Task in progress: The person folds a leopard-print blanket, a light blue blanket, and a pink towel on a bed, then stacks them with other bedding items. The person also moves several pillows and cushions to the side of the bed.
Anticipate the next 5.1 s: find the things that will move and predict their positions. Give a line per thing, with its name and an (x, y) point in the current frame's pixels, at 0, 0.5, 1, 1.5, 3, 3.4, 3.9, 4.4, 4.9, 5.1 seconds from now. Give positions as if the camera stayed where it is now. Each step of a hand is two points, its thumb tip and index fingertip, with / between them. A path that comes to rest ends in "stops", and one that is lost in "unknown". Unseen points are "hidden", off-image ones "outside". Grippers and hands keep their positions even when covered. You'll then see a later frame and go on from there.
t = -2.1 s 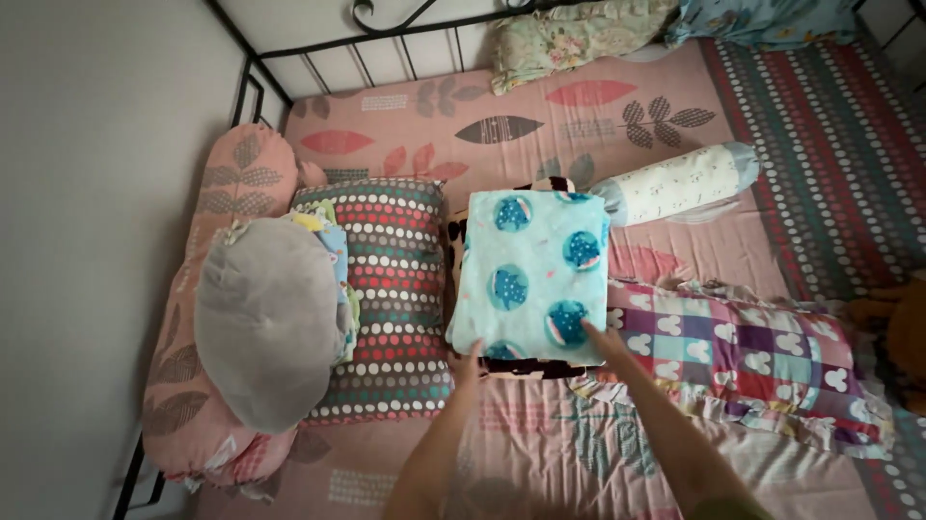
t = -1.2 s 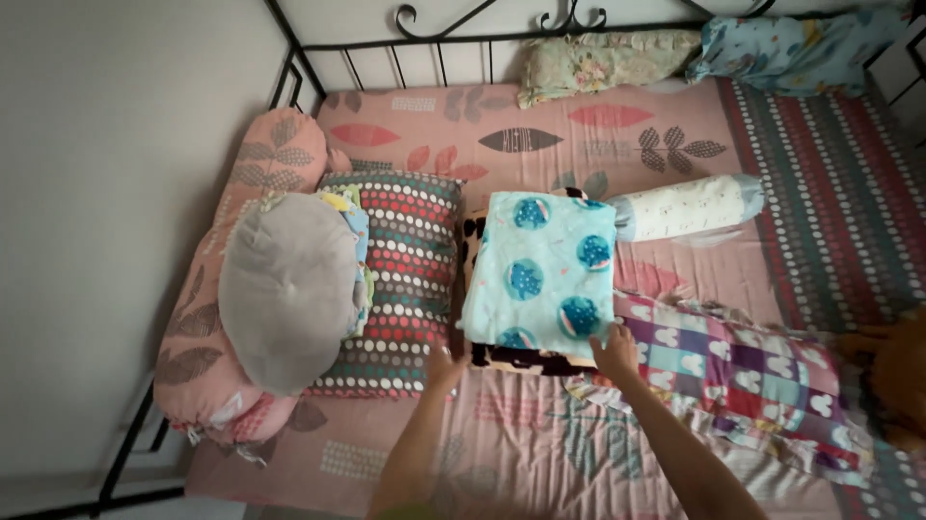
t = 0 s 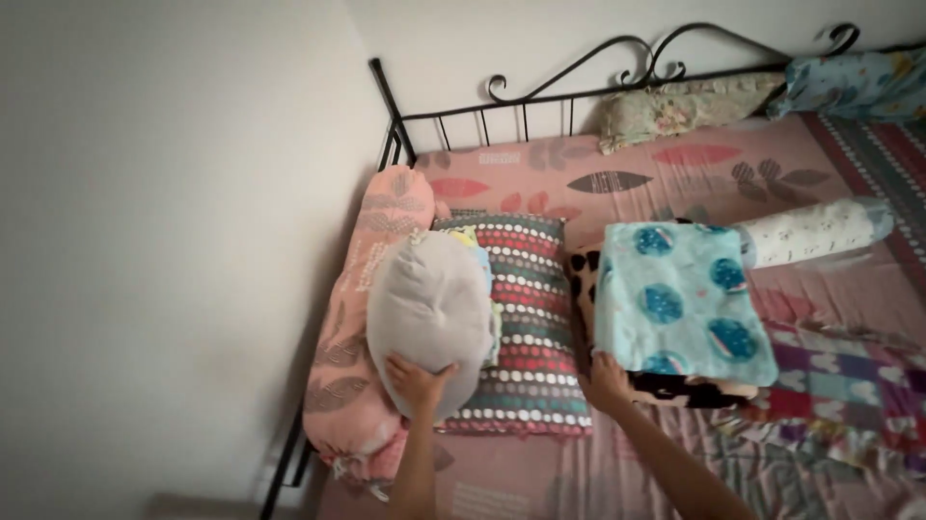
gray plush cushion: (430, 321) (414, 288) (358, 299) stops
white and green elephant-print blanket: (492, 318) (492, 318) (492, 318) (480, 342) (461, 284) (436, 283) (533, 308) (724, 321) outside outside
pink towel with blue printed cloth: (483, 267) (483, 267) (483, 267) (465, 282) (620, 294) (511, 264) (537, 265) stops
left hand: (458, 367)/(393, 354) (386, 304)/(357, 286) (359, 339)/(333, 321) (454, 361)/(441, 339) (456, 267)/(456, 269) (415, 242)/(418, 247) (555, 314)/(578, 316) (644, 283)/(698, 272) (735, 233)/(740, 198) (715, 306)/(723, 271)
right hand: (577, 374)/(594, 350) (524, 370)/(541, 351) (514, 367)/(522, 359) (509, 306)/(517, 313) (604, 258)/(617, 252) (521, 328)/(509, 323) (615, 338)/(623, 271) (752, 381)/(766, 360) outside outside

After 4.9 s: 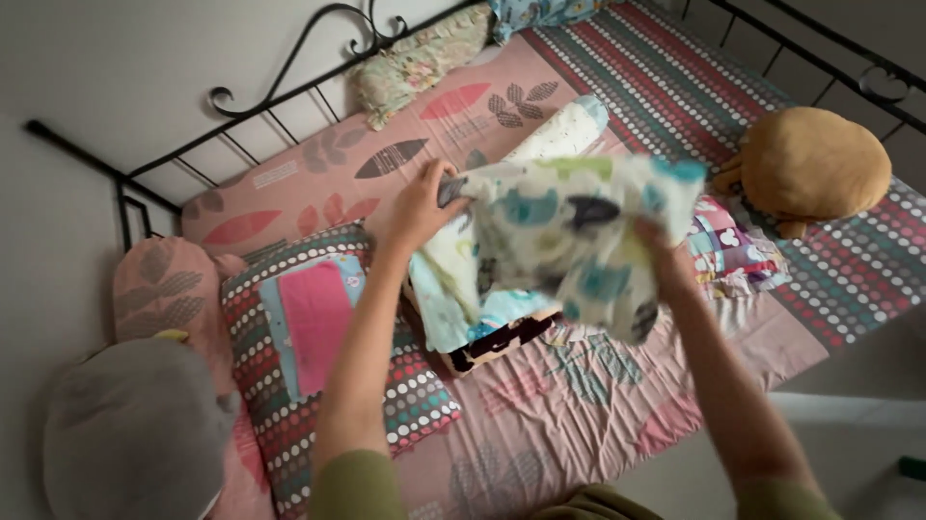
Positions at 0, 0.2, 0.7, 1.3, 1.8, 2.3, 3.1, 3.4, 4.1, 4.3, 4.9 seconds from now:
light blue blanket with blue circles: (470, 306) (470, 306) (468, 253) (400, 247) (205, 293) (245, 327) (453, 256) (456, 255) (467, 265) (463, 261) (458, 265)
white and green elephant-print blanket: (564, 238) (651, 205) (686, 238) (615, 227) (438, 164) (447, 262) (451, 317) (451, 317) hidden hidden hidden
left hand: (464, 212)/(453, 179) (496, 265)/(489, 231) (484, 294)/(505, 269) (357, 240)/(334, 237) (183, 281)/(125, 283) (206, 313)/(158, 318) (485, 335)/(482, 292) (432, 297)/(402, 296) (458, 329)/(438, 338) (423, 337)/(398, 326) (338, 347)/(340, 345)
right hand: (637, 227)/(646, 233) (687, 180)/(694, 184) (738, 202)/(747, 228) (636, 177)/(662, 192) (507, 163)/(508, 166) (501, 316)/(518, 330) (555, 294)/(558, 306) (517, 288)/(544, 298) (547, 273)/(584, 274) (518, 272)/(545, 245) (424, 365)/(410, 327)

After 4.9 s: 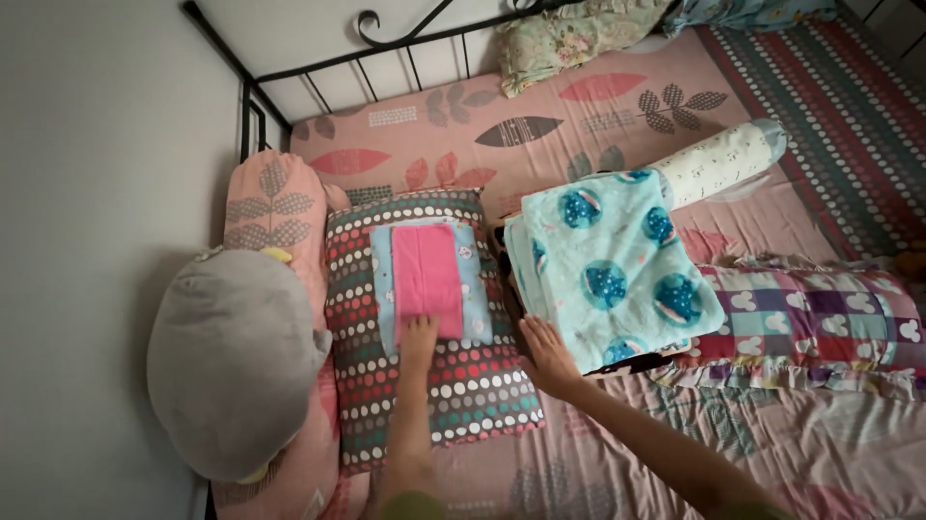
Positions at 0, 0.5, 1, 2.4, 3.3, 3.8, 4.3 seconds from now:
light blue blanket with blue circles: (611, 269) (611, 269) (611, 269) (576, 270) (572, 271) (579, 303) (525, 202)
leopard-print blanket: (615, 364) (615, 364) (615, 364) (605, 355) (579, 194) (507, 242) (535, 342)
pink towel with blue printed cloth: (428, 282) (511, 364) (677, 152) (622, 259) (608, 271) (618, 298) (566, 196)
left hand: (436, 312)/(436, 311) (500, 315)/(495, 290) (573, 209)/(591, 192) (563, 283)/(521, 294) (553, 287)/(496, 285) (558, 300)/(509, 277) (480, 221)/(428, 201)
right hand: (518, 358)/(518, 316) (521, 315)/(523, 291) (660, 192)/(642, 176) (630, 277)/(669, 261) (630, 285)/(624, 289) (660, 326)/(630, 330) (620, 202)/(616, 193)

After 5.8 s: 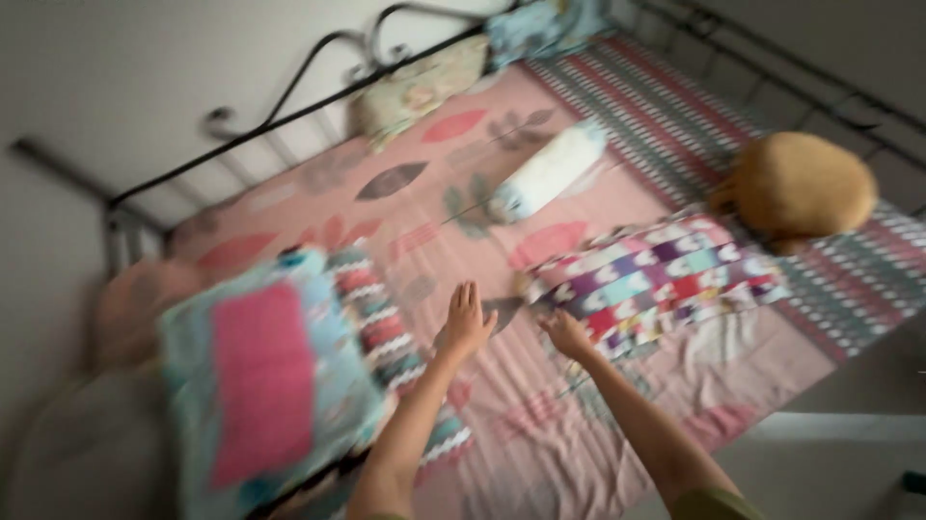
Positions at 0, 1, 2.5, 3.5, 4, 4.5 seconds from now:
gray plush cushion: (94, 451) hidden (130, 453) outside outside outside
checkered Mickey-print pillow: (654, 279) (619, 284) (242, 369) (238, 484) (179, 503) (174, 488)
left hand: (499, 313)/(476, 281) (569, 325)/(568, 276) (51, 493)/(16, 502) outside outside outside
right hand: (533, 317)/(553, 311) (587, 285)/(598, 301) (273, 369)/(267, 332) (189, 422)/(206, 382) (167, 451)/(153, 408) (210, 447)/(197, 423)

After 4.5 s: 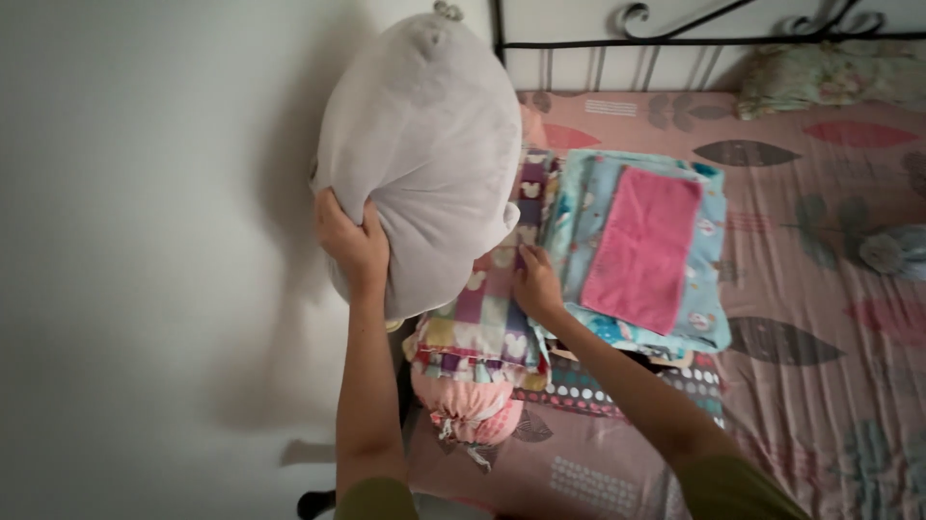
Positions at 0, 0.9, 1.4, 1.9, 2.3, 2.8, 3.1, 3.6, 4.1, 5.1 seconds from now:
gray plush cushion: (417, 166) (643, 213) (592, 203) (608, 197) stops
green floral ruffled pillow: (832, 77) (832, 77) (832, 77) (832, 77) (832, 77) (832, 77) (832, 77) (832, 77) (832, 77) (836, 208)
left hand: (363, 195)/(339, 190) (622, 210)/(588, 196) (585, 213)/(556, 197) (788, 257)/(778, 218) (794, 276)/(781, 240) (789, 212)/(776, 184) (744, 210)/(736, 192) (750, 218)/(727, 216) (760, 208)/(741, 191) (734, 219)/(741, 221)
right hand: (521, 272)/(522, 248) (758, 309)/(747, 321) (900, 396)/(887, 399) outside outside (832, 266)/(847, 253) (791, 266)/(837, 226) (890, 117)/(899, 82) (860, 117)/(882, 95) (850, 249)/(848, 241)

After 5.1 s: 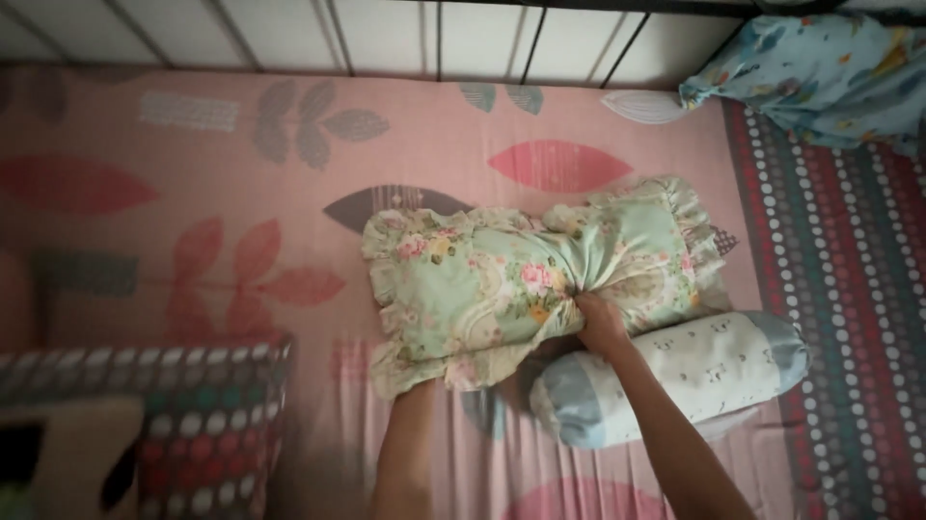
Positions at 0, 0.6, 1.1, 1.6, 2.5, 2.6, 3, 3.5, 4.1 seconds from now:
green floral ruffled pillow: (547, 282) (573, 443) outside outside hidden hidden hidden outside hidden
left hand: (399, 331)/(415, 327) (491, 502)/(496, 460) (544, 495)/(560, 452) outside unknown
right hand: (573, 323)/(572, 310) (577, 400)/(566, 374) outside/(744, 508) outside outside unknown

